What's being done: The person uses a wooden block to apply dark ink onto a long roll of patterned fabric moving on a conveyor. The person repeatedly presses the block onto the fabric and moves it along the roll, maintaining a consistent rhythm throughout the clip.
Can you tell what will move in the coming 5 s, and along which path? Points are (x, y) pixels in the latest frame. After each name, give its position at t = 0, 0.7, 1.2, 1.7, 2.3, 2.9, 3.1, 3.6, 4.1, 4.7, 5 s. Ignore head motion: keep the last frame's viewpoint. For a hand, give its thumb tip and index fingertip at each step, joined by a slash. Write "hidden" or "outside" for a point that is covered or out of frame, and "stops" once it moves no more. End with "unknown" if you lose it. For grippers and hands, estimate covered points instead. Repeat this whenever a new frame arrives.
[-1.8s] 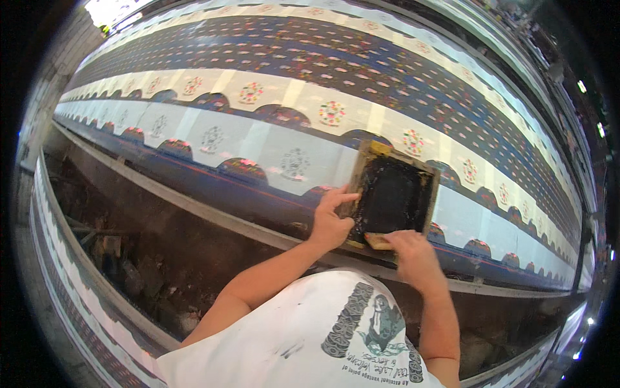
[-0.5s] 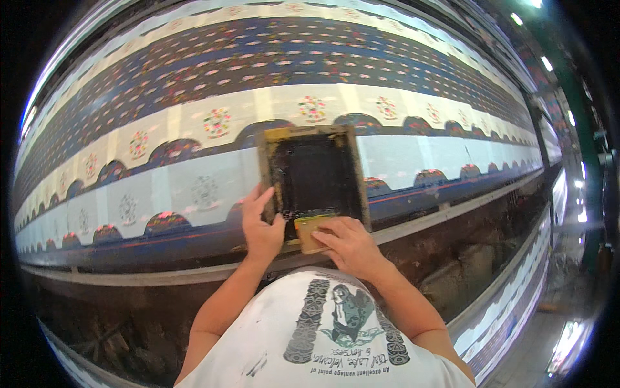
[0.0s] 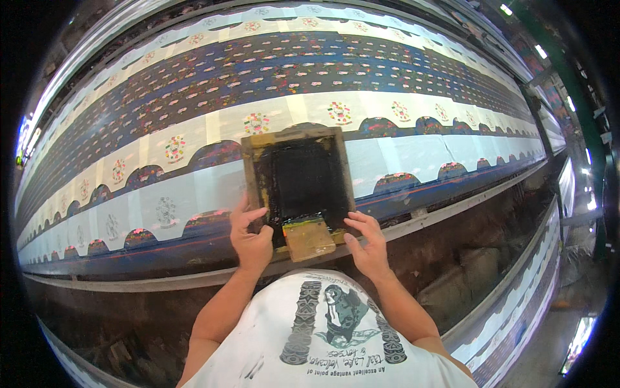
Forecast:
wooden screen printing frame: (300, 192) (354, 179) (356, 177) (354, 181) (355, 180) (365, 174) (388, 168) (424, 166) (418, 165) stops
wooden block squeegee: (309, 239) (362, 221) (361, 176) (353, 158) (365, 218) (378, 216) (400, 208) (434, 199) (435, 196) (420, 146) (422, 150)
left hand: (265, 226)/(265, 210) (321, 212)/(322, 196) (322, 204)/(315, 183) (320, 201)/(317, 185) (321, 206)/(317, 184) (333, 209)/(335, 193) (359, 198)/(363, 184) (398, 192)/(401, 182) (395, 193)/(397, 184) (395, 194)/(397, 191) (395, 195)/(397, 194)
right hand: (346, 236)/(347, 220) (374, 236)/(368, 222) (377, 173)/(364, 169) (368, 161)/(353, 154) (378, 228)/(366, 217) (402, 217)/(402, 204) (420, 211)/(420, 198) (451, 203)/(451, 194) (442, 203)/(434, 195) (429, 147)/(421, 142) (431, 154)/(421, 148)

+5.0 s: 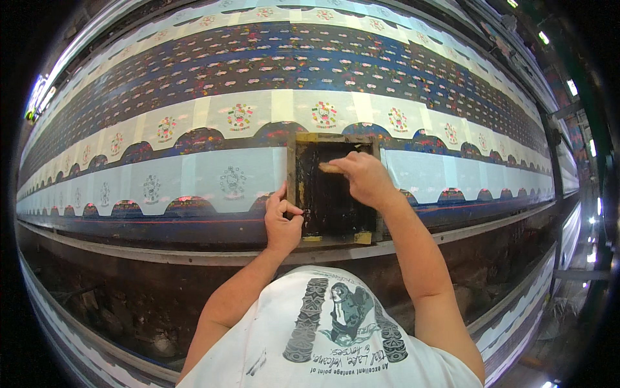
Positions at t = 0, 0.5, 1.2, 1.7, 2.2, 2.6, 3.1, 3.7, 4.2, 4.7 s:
wooden screen printing frame: (334, 189) (334, 189) (364, 186) (421, 188) (422, 183) (422, 183) (422, 186) (418, 187) (424, 188) (453, 186)
wooden block squeegee: (336, 167) (333, 231) (367, 232) (423, 223) (430, 221) (431, 217) (427, 159) (427, 198) (429, 222) (453, 219)
left hand: (296, 216)/(296, 215) (293, 212)/(293, 211) (323, 213)/(325, 212) (392, 208)/(395, 206) (393, 204)/(395, 202) (394, 205)/(395, 204) (395, 204)/(396, 203) (387, 201)/(389, 200) (397, 207)/(399, 197) (429, 207)/(434, 202)
right hand: (350, 173)/(335, 164) (340, 243)/(331, 229) (389, 238)/(394, 224) (441, 231)/(444, 220) (433, 236)/(434, 224) (439, 222)/(432, 216) (438, 164)/(427, 157) (437, 204)/(428, 196) (435, 236)/(436, 222) (469, 221)/(470, 211)

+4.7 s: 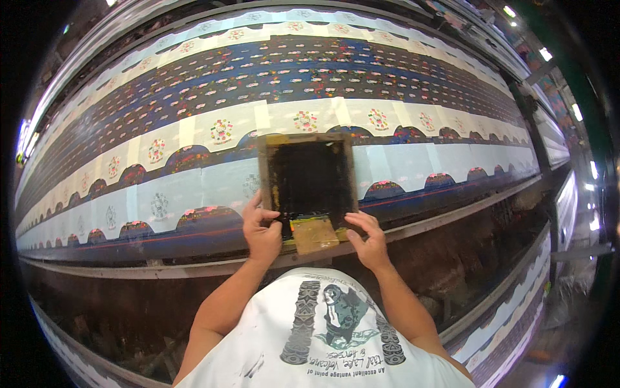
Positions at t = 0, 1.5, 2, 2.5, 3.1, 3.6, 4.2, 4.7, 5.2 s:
wooden screen printing frame: (308, 190) (346, 185) (347, 181) (346, 185) (402, 178) (407, 175) (408, 175) (405, 180) (406, 181)
wooden block squeegee: (314, 234) (343, 154) (349, 200) (351, 226) (408, 214) (419, 209) (417, 182) (407, 148) (414, 176)
left hand: (275, 221)/(276, 215) (318, 214)/(318, 213) (319, 214)/(319, 212) (312, 213)/(314, 208) (376, 202)/(378, 198) (382, 199)/(382, 196) (384, 198)/(384, 194) (373, 194)/(373, 190) (374, 194)/(374, 190)
right hand: (347, 233)/(347, 219) (358, 155)/(344, 147) (365, 205)/(351, 197) (365, 238)/(363, 221) (428, 215)/(429, 202) (425, 221)/(424, 208) (429, 182)/(416, 181) (417, 150)/(406, 144) (425, 177)/(414, 172)

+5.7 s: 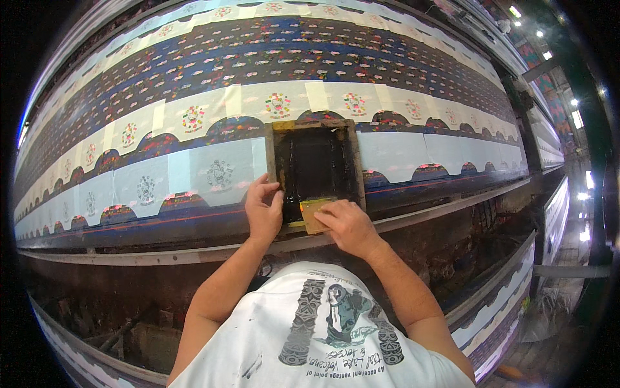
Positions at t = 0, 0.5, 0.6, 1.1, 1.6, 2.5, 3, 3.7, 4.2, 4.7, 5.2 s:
wooden screen printing frame: (315, 176) (341, 172) (364, 169) (401, 166) (402, 163) (393, 166) (391, 168) (390, 171) (408, 162) (448, 161) (450, 160)
wooden block squeegee: (319, 215) (347, 213) (370, 208) (403, 203) (408, 200) (405, 187) (392, 138) (401, 203) (416, 199) (453, 190) (456, 191)
left hand: (278, 196)/(275, 186) (305, 201)/(307, 193) (323, 199)/(327, 189) (368, 193)/(370, 186) (370, 191)/(370, 186) (366, 191)/(365, 189) (362, 193)/(362, 192) (363, 195)/(365, 190) (383, 187)/(385, 184) (427, 181)/(430, 176) (431, 183)/(433, 179)
right hand: (328, 228)/(320, 215) (409, 211)/(397, 215) (421, 210)/(409, 210) (414, 224)/(417, 210) (425, 213)/(426, 204) (418, 185)/(407, 180) (403, 141)/(389, 134) (409, 213)/(399, 201) (436, 199)/(434, 188) (471, 190)/(467, 182) (465, 199)/(466, 188)

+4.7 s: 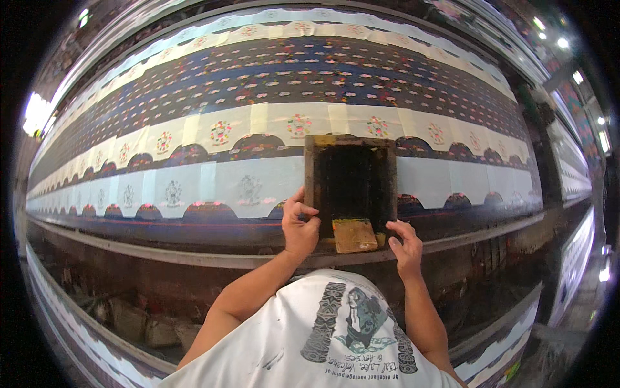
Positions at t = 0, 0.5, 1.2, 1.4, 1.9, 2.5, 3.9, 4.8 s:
wooden screen printing frame: (351, 192) (361, 191) (363, 189) (365, 191) (364, 192) (363, 195) (428, 193) (425, 196)
wooden block squeegee: (355, 235) (365, 236) (370, 221) (366, 177) (364, 189) (366, 235) (435, 228) (431, 176)
left hand: (314, 218)/(313, 213) (327, 221)/(326, 216) (337, 217)/(336, 215) (337, 217)/(337, 215) (336, 219)/(337, 217) (331, 220)/(331, 216) (401, 215)/(402, 210) (396, 202)/(391, 202)
right hand: (389, 238)/(389, 225) (379, 249)/(381, 233) (388, 222)/(372, 215) (384, 179)/(369, 172) (379, 193)/(364, 182) (376, 244)/(378, 228) (441, 238)/(435, 227) (441, 181)/(428, 173)

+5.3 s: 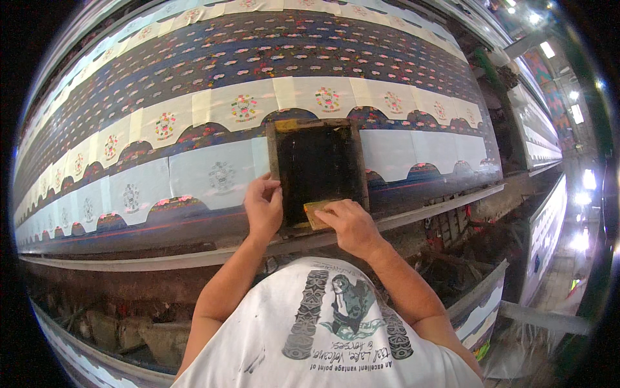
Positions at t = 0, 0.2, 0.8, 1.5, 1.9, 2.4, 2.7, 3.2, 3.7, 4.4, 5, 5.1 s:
wooden screen printing frame: (317, 175) (316, 175) (377, 163) (392, 160) (393, 161) (394, 165) (392, 161) (391, 166) (432, 162) (439, 161) stops
wooden block squeegee: (323, 214) (325, 218) (384, 206) (401, 201) (405, 188) (394, 143) (399, 183) (398, 203) (438, 194) (448, 192) (446, 149) (443, 140)
left hand: (281, 190)/(275, 184) (284, 202)/(283, 189) (342, 195)/(345, 188) (363, 191)/(366, 184) (363, 190)/(365, 185) (366, 192)/(368, 188) (366, 192)/(368, 188) (362, 193)/(366, 187) (411, 183)/(417, 180) (420, 182)/(423, 178) stops
right hand: (333, 226)/(320, 213) (335, 230)/(333, 211) (407, 211)/(408, 196) (410, 219)/(407, 202) (417, 186)/(406, 181) (408, 146)/(395, 139) (410, 188)/(399, 180) (415, 207)/(418, 192) (449, 197)/(451, 188) (451, 202)/(448, 193) (454, 150)/(445, 146) (451, 141)/(442, 137)

